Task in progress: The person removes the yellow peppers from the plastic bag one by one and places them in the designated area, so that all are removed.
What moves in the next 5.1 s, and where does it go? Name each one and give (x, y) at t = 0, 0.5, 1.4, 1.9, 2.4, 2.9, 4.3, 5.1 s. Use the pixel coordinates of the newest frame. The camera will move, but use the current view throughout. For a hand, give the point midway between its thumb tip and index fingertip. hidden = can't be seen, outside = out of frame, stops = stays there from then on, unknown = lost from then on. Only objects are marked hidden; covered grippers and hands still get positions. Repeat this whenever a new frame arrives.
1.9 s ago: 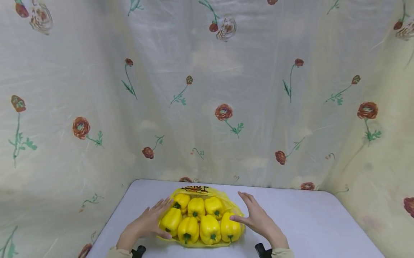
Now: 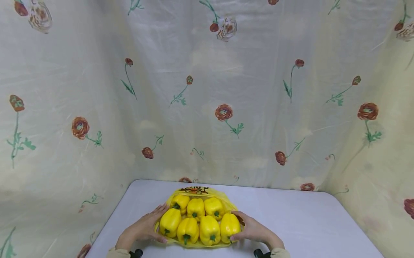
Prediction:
yellow bell pepper: (230, 228) (230, 228) (230, 227) (230, 226) (230, 225) (231, 222) (238, 213) (248, 207)
right hand: (232, 217) (232, 218) (232, 216) (232, 216) (233, 215) (233, 212) (241, 203) (250, 198)

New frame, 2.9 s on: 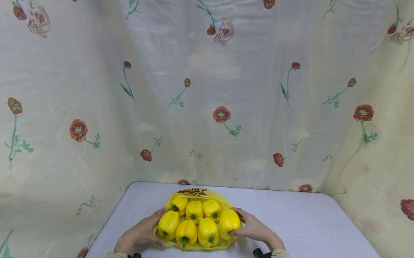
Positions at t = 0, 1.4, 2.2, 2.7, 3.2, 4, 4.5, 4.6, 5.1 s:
yellow bell pepper: (229, 224) (237, 214) (246, 208) (250, 207) (252, 207) (252, 215) stops
right hand: (232, 213) (239, 205) (249, 199) (253, 198) (255, 199) (256, 206) stops

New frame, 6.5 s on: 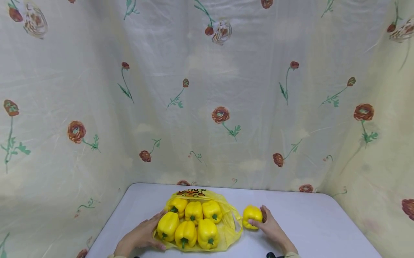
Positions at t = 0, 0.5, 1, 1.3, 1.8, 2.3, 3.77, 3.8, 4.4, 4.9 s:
right hand: (257, 207) (257, 207) (260, 203) (260, 199) unknown

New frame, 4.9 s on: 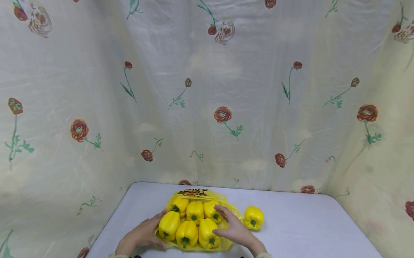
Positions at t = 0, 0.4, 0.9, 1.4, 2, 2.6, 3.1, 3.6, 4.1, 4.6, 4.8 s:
right hand: (217, 211) (214, 214) (213, 216) (211, 222) stops

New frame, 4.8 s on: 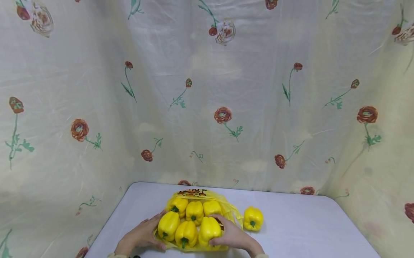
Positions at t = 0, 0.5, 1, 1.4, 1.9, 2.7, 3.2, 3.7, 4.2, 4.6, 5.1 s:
yellow bell pepper: (210, 231) (216, 224) (230, 215) (241, 211) (258, 208) (273, 213) (276, 217) (276, 221) (274, 223) stops
right hand: (212, 222) (218, 214) (232, 206) (241, 201) (258, 198) (272, 202) (275, 206) (275, 209) (274, 211) stops

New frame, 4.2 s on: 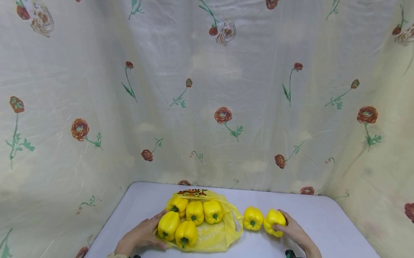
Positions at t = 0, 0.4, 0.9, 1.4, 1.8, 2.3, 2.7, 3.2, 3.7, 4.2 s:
right hand: (274, 211) (273, 213) (273, 213) (273, 209) (276, 206) (277, 202) (275, 198) (269, 195) (254, 194) (237, 200)

